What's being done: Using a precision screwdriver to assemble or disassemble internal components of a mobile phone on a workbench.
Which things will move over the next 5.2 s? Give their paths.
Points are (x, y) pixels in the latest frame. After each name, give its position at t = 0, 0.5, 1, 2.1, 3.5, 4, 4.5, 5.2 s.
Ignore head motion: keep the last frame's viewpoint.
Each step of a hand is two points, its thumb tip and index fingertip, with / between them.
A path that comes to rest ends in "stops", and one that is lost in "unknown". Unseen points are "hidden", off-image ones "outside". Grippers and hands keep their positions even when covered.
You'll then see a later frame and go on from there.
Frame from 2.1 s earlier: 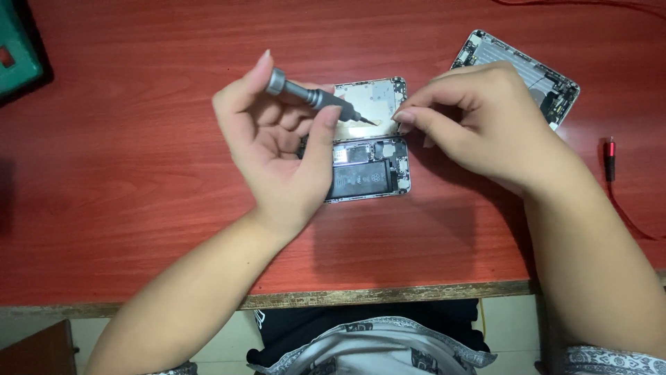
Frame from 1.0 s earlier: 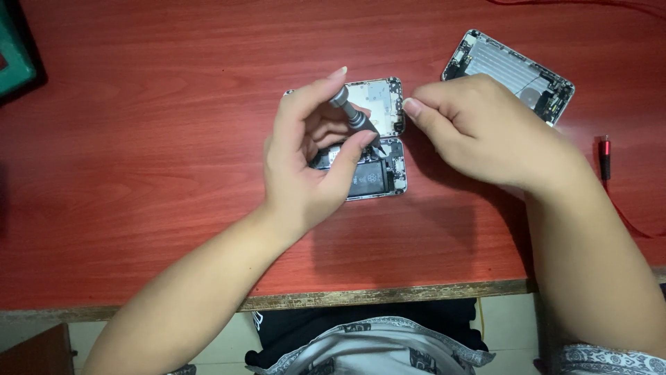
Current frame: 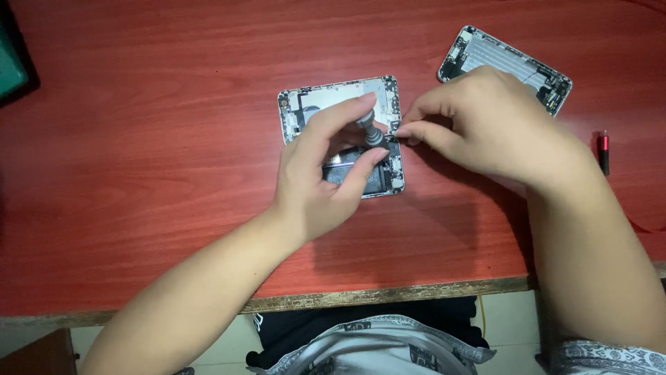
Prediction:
gray metal precision screwdriver: (373, 133) (390, 151) (389, 152) hidden (337, 110) (324, 105) (382, 157) (396, 177)
left hand: (381, 151)/(369, 101) (393, 165)/(393, 125) (394, 165)/(395, 126) (361, 199)/(416, 179) (359, 128)/(307, 68) (344, 120)/(283, 64) (390, 176)/(382, 129) (393, 184)/(415, 148)
right hand: (402, 133)/(412, 133) (408, 136)/(413, 136) (404, 140)/(424, 143) (408, 145)/(415, 146) (386, 146)/(393, 144) (372, 150)/(377, 147) (403, 130)/(407, 129) (414, 141)/(411, 147)

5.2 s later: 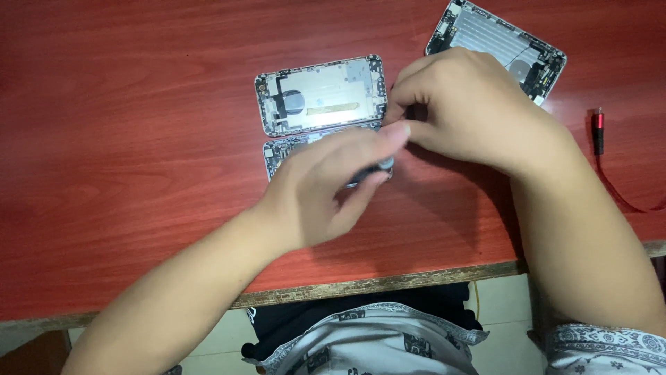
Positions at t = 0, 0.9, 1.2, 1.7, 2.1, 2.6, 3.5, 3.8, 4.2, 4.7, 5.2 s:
gray metal precision screwdriver: (382, 162) (394, 162) (368, 134) (287, 83) (292, 84) (291, 88) (295, 108) (301, 112) stops
left hand: (380, 170)/(401, 131) (388, 186)/(407, 135) (377, 156)/(367, 97) (318, 102)/(232, 38) (322, 106)/(238, 39) (324, 111)/(238, 45) (319, 115)/(264, 117) (323, 118)/(275, 130) (327, 124)/(275, 140) (321, 117)/(271, 134) (324, 119)/(274, 135)
right hand: (402, 124)/(399, 130) (409, 125)/(403, 135) (383, 130)/(397, 128) (358, 116)/(367, 115) (350, 128)/(355, 127) (352, 122)/(362, 122) (368, 72)/(378, 93) (371, 67)/(381, 88) (366, 74)/(374, 98) stops

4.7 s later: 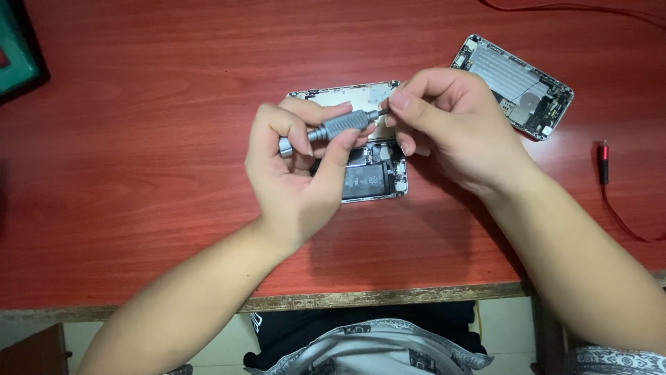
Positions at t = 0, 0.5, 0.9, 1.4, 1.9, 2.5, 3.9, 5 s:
gray metal precision screwdriver: (332, 129) (334, 130) (339, 136) (332, 131) (325, 127) (244, 65) (301, 65) (326, 83)
left hand: (350, 134)/(304, 146) (352, 135)/(307, 147) (355, 143)/(311, 155) (349, 135)/(303, 149) (342, 134)/(299, 139) (253, 59)/(208, 49) (316, 80)/(276, 20) (344, 97)/(305, 46)
right hand: (390, 96)/(396, 122) (392, 95)/(396, 119) (391, 97)/(397, 122) (392, 99)/(396, 122) (394, 107)/(399, 118) (352, 125)/(362, 125) (414, 52)/(423, 79) (358, 129)/(365, 111)

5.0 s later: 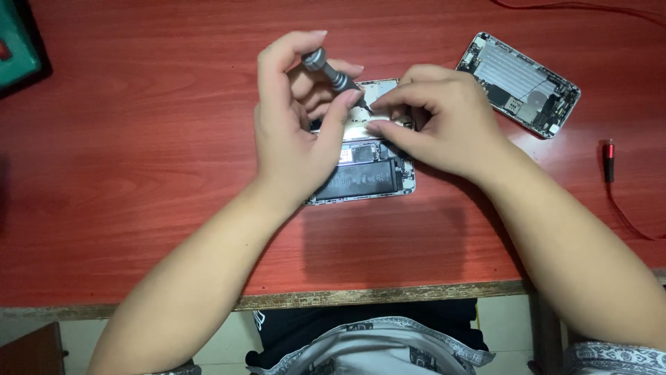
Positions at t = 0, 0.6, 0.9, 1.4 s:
gray metal precision screwdriver: (339, 80) (350, 96) (352, 100) (364, 104)
left hand: (356, 95)/(320, 42) (363, 111)/(335, 56) (363, 114)/(340, 57) (369, 121)/(362, 64)
right hand: (367, 127)/(374, 109) (368, 129)/(375, 125) (369, 131)/(374, 127) (369, 136)/(373, 131)

